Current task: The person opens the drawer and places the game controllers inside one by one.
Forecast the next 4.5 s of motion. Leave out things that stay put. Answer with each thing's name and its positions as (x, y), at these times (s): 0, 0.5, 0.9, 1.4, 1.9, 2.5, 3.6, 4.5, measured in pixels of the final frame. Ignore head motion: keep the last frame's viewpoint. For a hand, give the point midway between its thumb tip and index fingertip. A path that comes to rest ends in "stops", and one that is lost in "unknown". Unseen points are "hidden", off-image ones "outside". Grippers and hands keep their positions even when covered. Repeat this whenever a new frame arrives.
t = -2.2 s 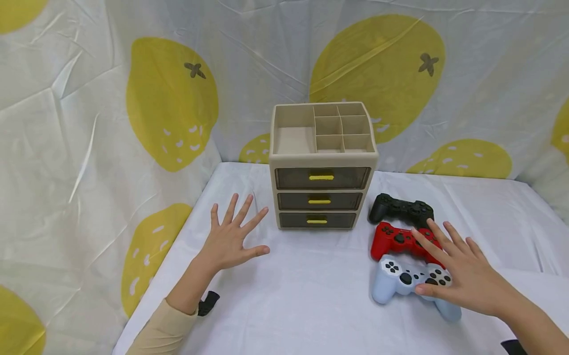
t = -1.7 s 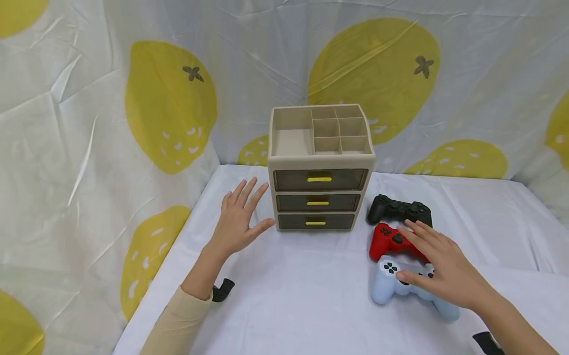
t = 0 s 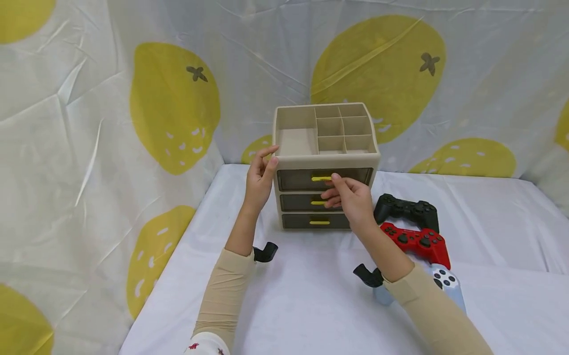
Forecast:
translucent gray drawer with yellow handle: (324, 179) (323, 180) (324, 183) (325, 190) (327, 199) (329, 210) (332, 227) (331, 231)
right hand: (336, 180) (336, 180) (337, 183) (339, 189) (342, 199) (344, 213) (347, 229) (371, 242)

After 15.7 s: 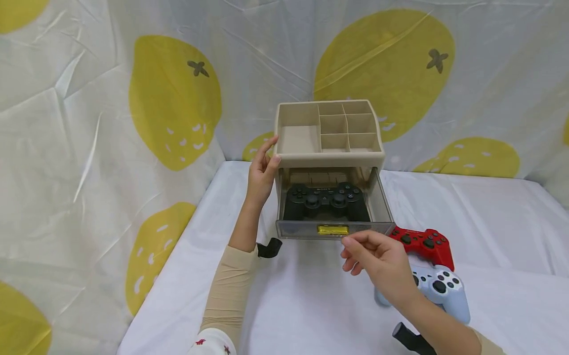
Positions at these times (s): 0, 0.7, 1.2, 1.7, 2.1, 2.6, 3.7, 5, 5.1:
translucent gray drawer with yellow handle: (333, 231) (333, 230) (332, 216) (330, 203) (330, 196) (328, 189) (327, 180) stops
right hand: (352, 243) (344, 236) (343, 222) (341, 207) (340, 200) (338, 192) (335, 181) (334, 205) (335, 206)

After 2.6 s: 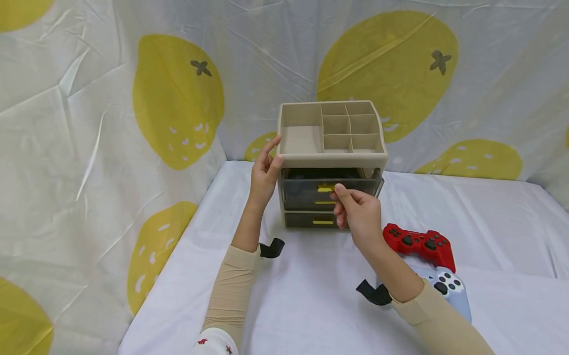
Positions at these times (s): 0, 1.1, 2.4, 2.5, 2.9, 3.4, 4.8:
translucent gray drawer with yellow handle: (325, 203) (325, 203) (325, 203) (325, 203) (325, 203) (326, 209) (330, 236)
right hand: (341, 192) (338, 182) (336, 206) (337, 206) (336, 204) (337, 210) (341, 239)

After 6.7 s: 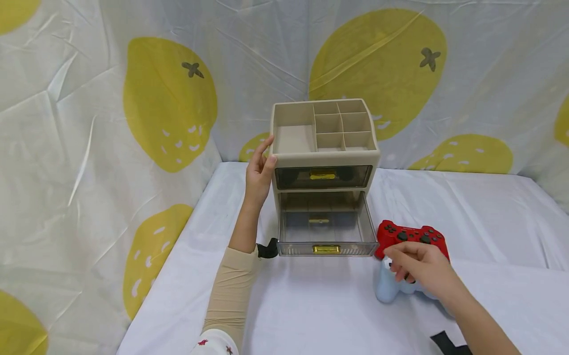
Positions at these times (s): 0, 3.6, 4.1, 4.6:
red game controller: (413, 236) (428, 213) (417, 211) (405, 209)
right hand: (393, 254) (461, 198) unknown

